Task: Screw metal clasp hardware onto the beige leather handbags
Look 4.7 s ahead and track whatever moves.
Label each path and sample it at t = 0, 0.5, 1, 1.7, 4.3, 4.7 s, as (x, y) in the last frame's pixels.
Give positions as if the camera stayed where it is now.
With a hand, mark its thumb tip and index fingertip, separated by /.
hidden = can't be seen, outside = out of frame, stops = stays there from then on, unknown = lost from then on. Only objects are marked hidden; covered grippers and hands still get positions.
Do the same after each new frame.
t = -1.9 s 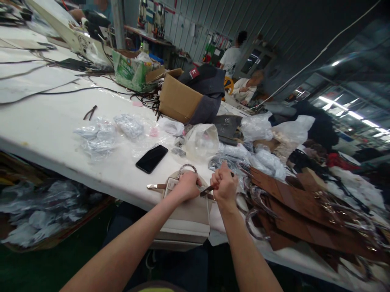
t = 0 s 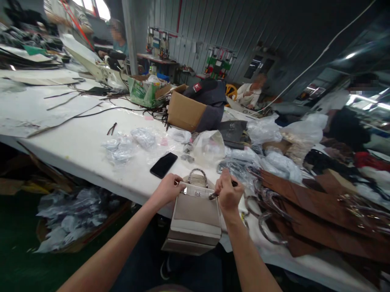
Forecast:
beige leather handbag: (195, 214) (192, 215) (188, 214) (190, 219) (188, 219) (196, 214)
dark flat metal tool: (224, 190) (197, 183) (191, 181) (197, 183) hidden (227, 180)
left hand: (183, 185)/(183, 182) (182, 188)/(186, 187) (181, 190)/(185, 191) (180, 190)/(183, 187) stops
right hand: (226, 169)/(224, 189) (202, 162)/(201, 181) (194, 160)/(194, 179) (201, 159)/(202, 178) unknown

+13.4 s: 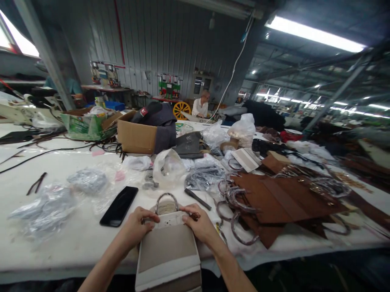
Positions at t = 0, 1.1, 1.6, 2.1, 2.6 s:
beige leather handbag: (169, 251) (158, 245) (169, 255) (167, 266) (168, 266)
small metal clasp piece: hidden hidden (158, 176) (165, 223) (168, 222)
right hand: (184, 219)/(179, 210) (150, 183)/(149, 183) (157, 179)/(156, 177) (169, 223)/(163, 226) (172, 219)/(167, 220)

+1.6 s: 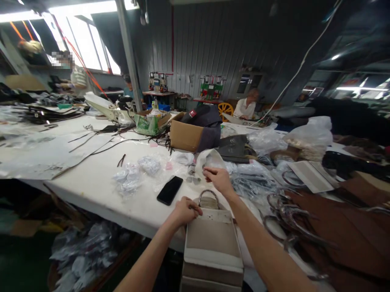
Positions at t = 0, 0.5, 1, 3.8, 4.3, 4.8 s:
beige leather handbag: (211, 243) (211, 252) (211, 252) (212, 257) (211, 255) (210, 252)
small metal clasp piece: (204, 170) (211, 214) (213, 214) hidden hidden hidden
right hand: (204, 173)/(202, 171) (215, 215)/(209, 216) (217, 213)/(212, 212) (214, 218)/(210, 220) (215, 216)/(207, 217) (209, 217)/(207, 219)

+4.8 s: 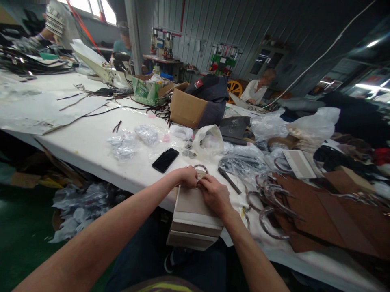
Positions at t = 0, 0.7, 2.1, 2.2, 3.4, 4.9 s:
dark flat metal tool: (230, 180) (230, 180) (230, 180) (230, 180) (233, 178) (213, 182)
right hand: (200, 184)/(197, 186) (210, 181)/(206, 176) (206, 188)/(198, 186) (206, 190)/(198, 186) (224, 171)/(225, 172) (214, 165)/(213, 182)

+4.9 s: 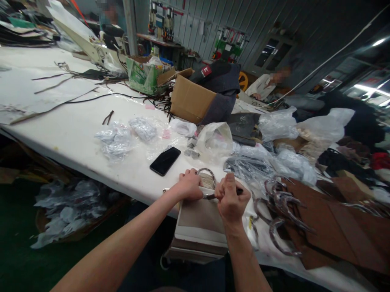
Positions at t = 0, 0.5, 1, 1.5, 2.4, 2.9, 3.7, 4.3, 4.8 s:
beige leather handbag: (200, 225) (201, 225) (199, 225) (201, 223) (206, 226) (204, 226) (203, 223) (205, 223) (208, 228)
dark flat metal tool: (224, 194) (224, 193) (223, 195) (234, 199) (240, 202) (237, 203) (234, 201) (237, 202) (231, 197)
left hand: (201, 196)/(200, 190) (201, 196)/(200, 190) (203, 198)/(200, 188) (202, 193)/(200, 188) (209, 202)/(206, 196) (208, 205)/(204, 196) stops
right hand: (228, 175)/(225, 195) (225, 175)/(222, 190) (227, 178)/(223, 196) (245, 181)/(237, 199) (254, 183)/(242, 201) (245, 187)/(236, 204) (244, 188)/(236, 207) (252, 183)/(243, 203) (240, 164)/(237, 184)

